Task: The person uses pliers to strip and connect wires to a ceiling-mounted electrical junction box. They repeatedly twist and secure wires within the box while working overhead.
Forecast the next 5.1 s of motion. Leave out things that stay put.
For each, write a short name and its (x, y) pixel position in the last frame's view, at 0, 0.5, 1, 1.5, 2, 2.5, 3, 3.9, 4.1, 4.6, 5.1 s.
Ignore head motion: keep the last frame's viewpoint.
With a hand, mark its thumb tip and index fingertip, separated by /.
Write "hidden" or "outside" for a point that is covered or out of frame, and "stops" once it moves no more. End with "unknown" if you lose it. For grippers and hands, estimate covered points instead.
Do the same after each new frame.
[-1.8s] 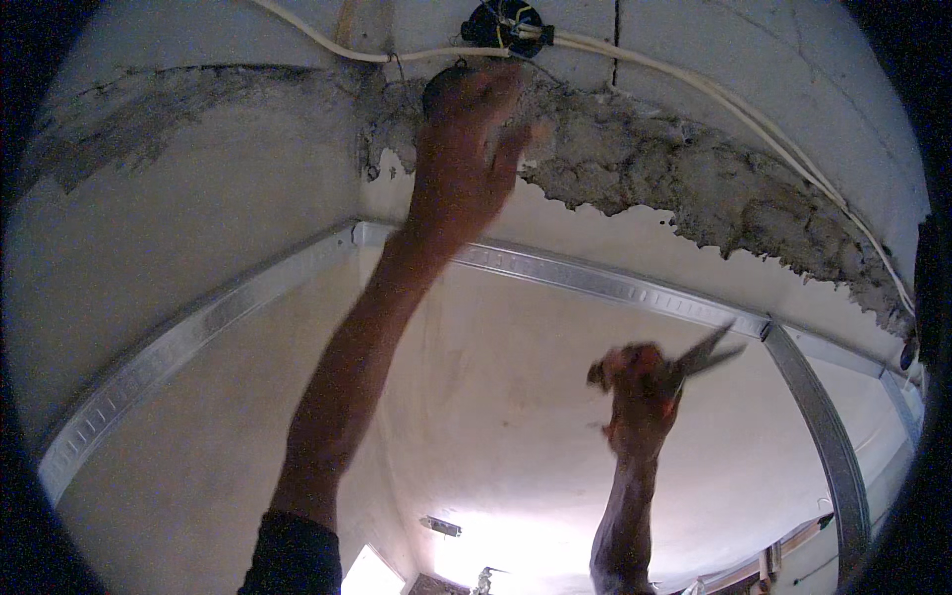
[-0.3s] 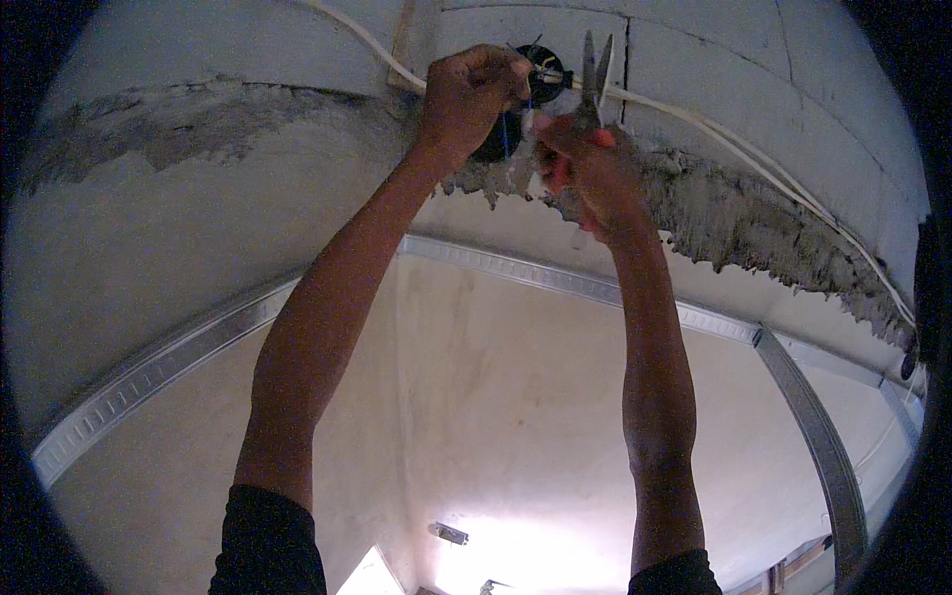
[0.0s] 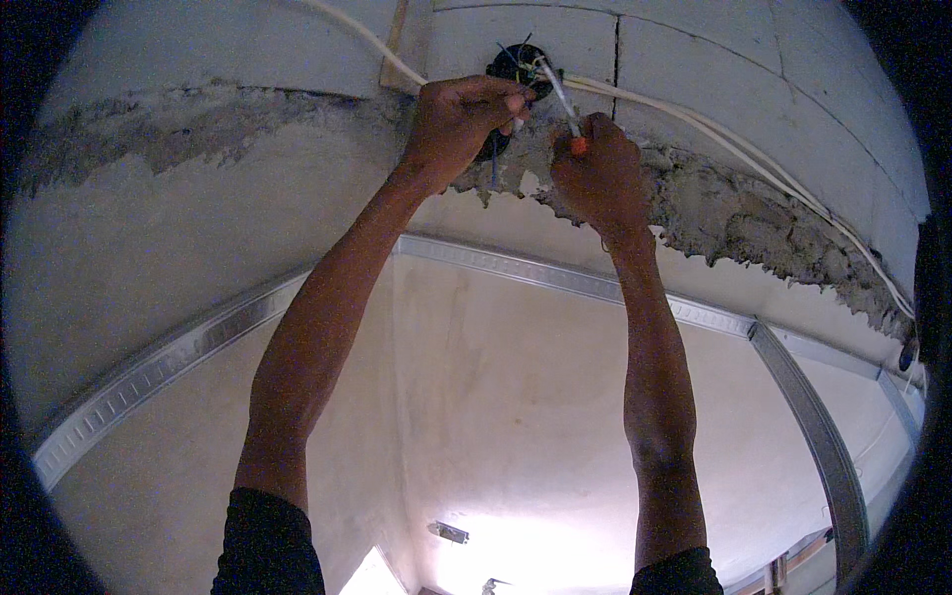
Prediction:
red-handled metal snips: (574, 131) (557, 137) (555, 137) (552, 135) (550, 138) (547, 144) (539, 147) (602, 160) (613, 111) (549, 174) (528, 157)
white electrical cable with colored wire ends: (394, 59) (410, 62) (419, 58) (422, 60) (425, 62) (423, 63) (414, 65) (413, 70) (415, 63) (402, 61) (413, 64)
left hand: (526, 98)/(530, 96) (527, 114)/(525, 121) (524, 116)/(522, 128) (523, 114)/(518, 132) (532, 116)/(524, 121) (557, 132)/(491, 132) (546, 129)/(475, 136) (522, 157)/(506, 134) (529, 137)/(522, 131) (518, 113)/(508, 107) (514, 119)/(508, 114)
right hand: (554, 138)/(580, 140) (559, 157)/(575, 143) (545, 149)/(569, 135) (538, 152)/(562, 138) (537, 152)/(558, 145) (507, 169)/(529, 168) (503, 161)/(517, 166) (548, 156)/(542, 163) (555, 115)/(553, 116) (525, 175)/(538, 189) (510, 156)/(530, 159)

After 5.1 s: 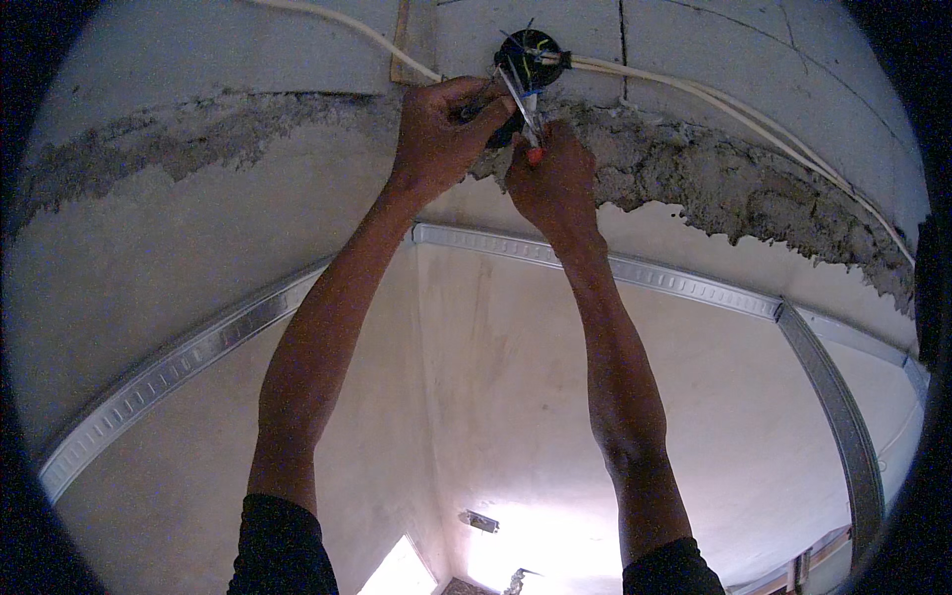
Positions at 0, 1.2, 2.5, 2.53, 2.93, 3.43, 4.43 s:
red-handled metal snips: (533, 140) (528, 140) (596, 70) (600, 69) (558, 34) (565, 13) hidden
white electrical cable with colored wire ends: (400, 55) (407, 49) (393, 53) (395, 54) (381, 62) (377, 55) (388, 56)
left hand: (513, 102)/(507, 98) (533, 126)/(467, 123) (493, 104)/(494, 115) (504, 102)/(503, 111) (530, 69)/(534, 76) (511, 51)/(520, 65) (527, 11)/(526, 19)
right hand: (513, 140)/(534, 142) (478, 150)/(500, 165) (522, 93)/(538, 94) (531, 90)/(546, 89) (534, 45)/(536, 16) (532, 30)/(550, 37) outside

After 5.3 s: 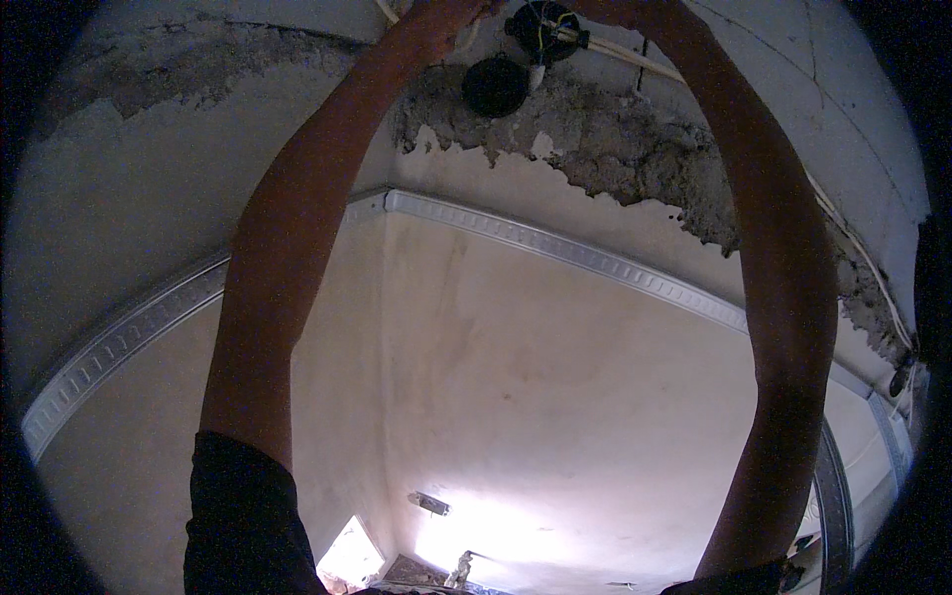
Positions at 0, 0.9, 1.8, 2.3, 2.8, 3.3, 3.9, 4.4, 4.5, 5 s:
red-handled metal snips: hidden hidden hidden hidden (652, 2) hidden hidden (604, 6) (597, 1) outside
white electrical cable with colored wire ends: (388, 13) (405, 19) (414, 15) (408, 15) (393, 29) (408, 40) (394, 57) (413, 47) (403, 44) (400, 53)
left hand: outside/(498, 2) outside (475, 3)/(478, 4) (473, 22)/(487, 21) (470, 31)/(477, 27) (501, 33)/(503, 33) (476, 31)/(466, 22) (501, 30)/(500, 38) (498, 28)/(499, 36) (511, 25)/(523, 22)
right hand: outside outside outside outside outside/(639, 1) outside outside outside outside (521, 3)/outside

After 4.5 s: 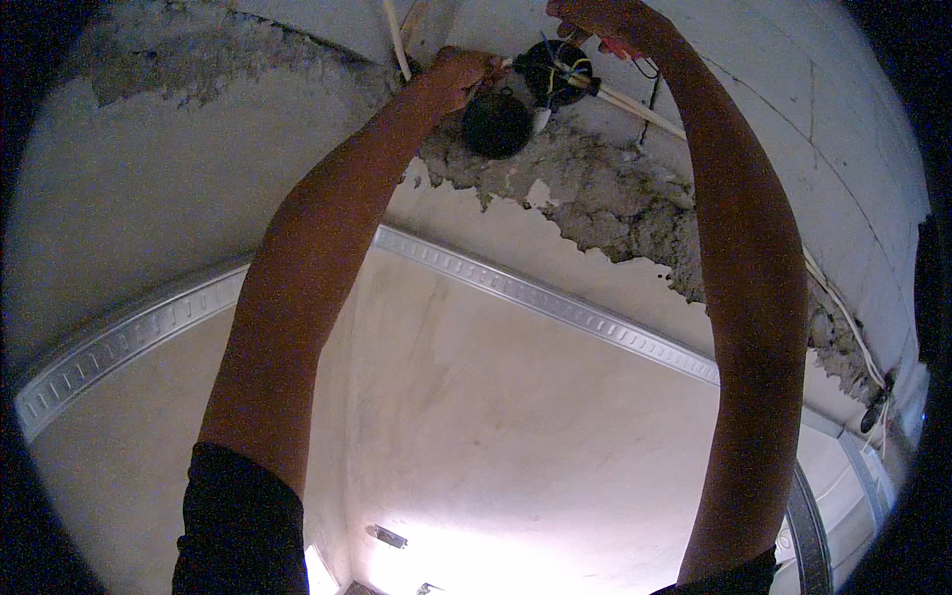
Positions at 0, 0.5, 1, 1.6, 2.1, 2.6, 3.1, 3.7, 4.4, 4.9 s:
red-handled metal snips: (607, 39) (549, 9) (589, 20) (617, 53) (559, 14) (550, 40) (541, 43) (549, 49) (552, 45) (531, 42)
white electrical cable with colored wire ends: (403, 65) (397, 74) (398, 77) (398, 75) (409, 79) (418, 89) (414, 83) (416, 76) (420, 83) (400, 79)
round black junction box lid: (495, 125) (495, 125) (495, 125) (495, 125) (495, 125) (495, 125) (495, 125) (499, 121) (503, 127) (489, 102)
left hand: (502, 60)/(501, 68) (515, 56)/(528, 54) (528, 52)/(525, 42) (522, 65)/(520, 55) (532, 57)/(533, 50) (544, 71)/(536, 64) (463, 114)/(462, 103) (477, 117)/(492, 97) (476, 96)/(492, 82) (473, 93)/(479, 75)
right hand: (540, 7)/(554, 18) (529, 33)/(558, 29) (571, 30)/(591, 40) (585, 35)/(597, 46) (543, 28)/(569, 25) (550, 64)/(570, 64) (549, 66)/(557, 58) (557, 68)/(571, 59) (545, 61)/(559, 53) (539, 68)/(564, 66)

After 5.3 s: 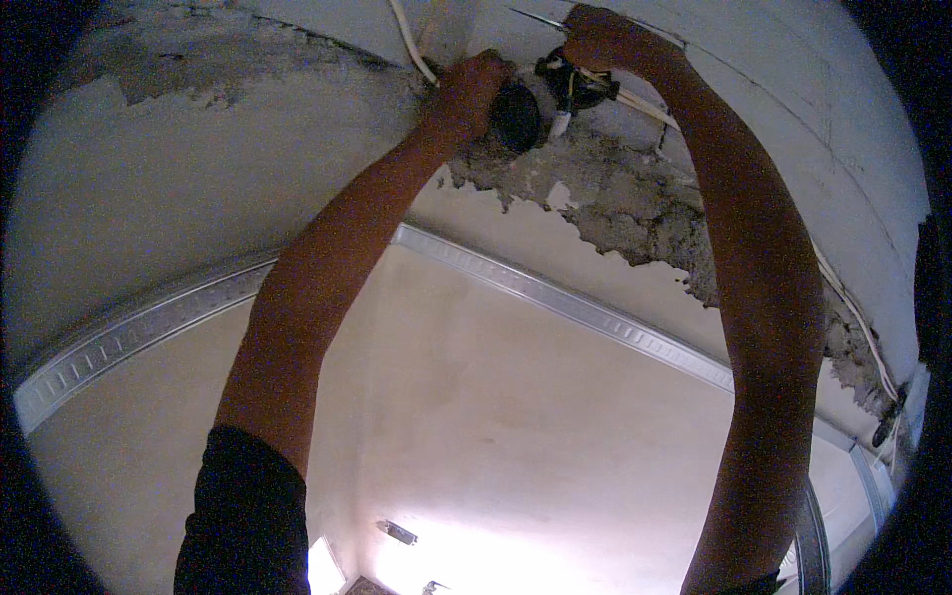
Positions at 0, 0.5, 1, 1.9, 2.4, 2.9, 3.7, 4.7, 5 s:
red-handled metal snips: (570, 30) (565, 26) (566, 27) (586, 26) (628, 62) (605, 58) (557, 52) (537, 34) (655, 65)
white electrical cable with colored wire ends: (421, 65) (402, 43) (449, 96) (424, 32) (419, 36) (506, 67) (419, 5) (423, 42) (446, 46)
round black junction box lid: (515, 116) (503, 111) (503, 111) (493, 109) stops
left hand: (487, 90)/(493, 74) (457, 93)/(461, 84) (436, 92)/(435, 73) (479, 99)/(482, 75) (475, 75)/(473, 61) (486, 56)/(478, 60) (481, 68)/(484, 58) (534, 69)/(537, 41) (563, 59)/(554, 52)
right hand: (559, 54)/(591, 56) (577, 49)/(597, 51) (580, 50)/(599, 54) (583, 46)/(605, 54) (598, 55)/(621, 58) (583, 56)/(602, 57) (543, 76)/(562, 64) (529, 56)/(550, 45) (610, 31)/(624, 41)

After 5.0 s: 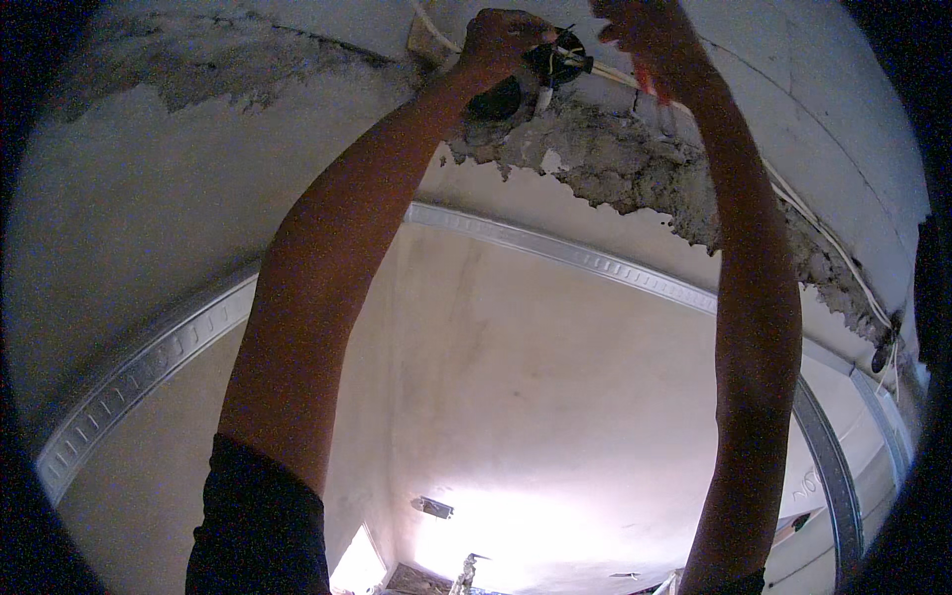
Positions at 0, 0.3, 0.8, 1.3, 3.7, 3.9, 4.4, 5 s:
red-handled metal snips: (643, 52) (747, 165) (567, 508) (559, 577) (617, 16) (604, 33) (614, 78) (582, 64)
white electrical cable with colored wire ends: (437, 34) (438, 34) (417, 27) (419, 23) (425, 26) (420, 27) (424, 27) (431, 36)
left hand: (553, 42)/(539, 35) (552, 24)/(543, 35) (541, 39)/(532, 37) (536, 32)/(531, 27) (550, 31)/(549, 30) (552, 44)/(548, 40) (539, 38)/(541, 45) (564, 51)/(554, 50)
right hand: (604, 22)/(615, 31) (694, 147)/(693, 162) (547, 514)/(537, 516) (525, 555)/(522, 560) (581, 26)/(589, 27) (565, 53)/(578, 53) (572, 84)/(575, 83) (561, 70)/(583, 49)

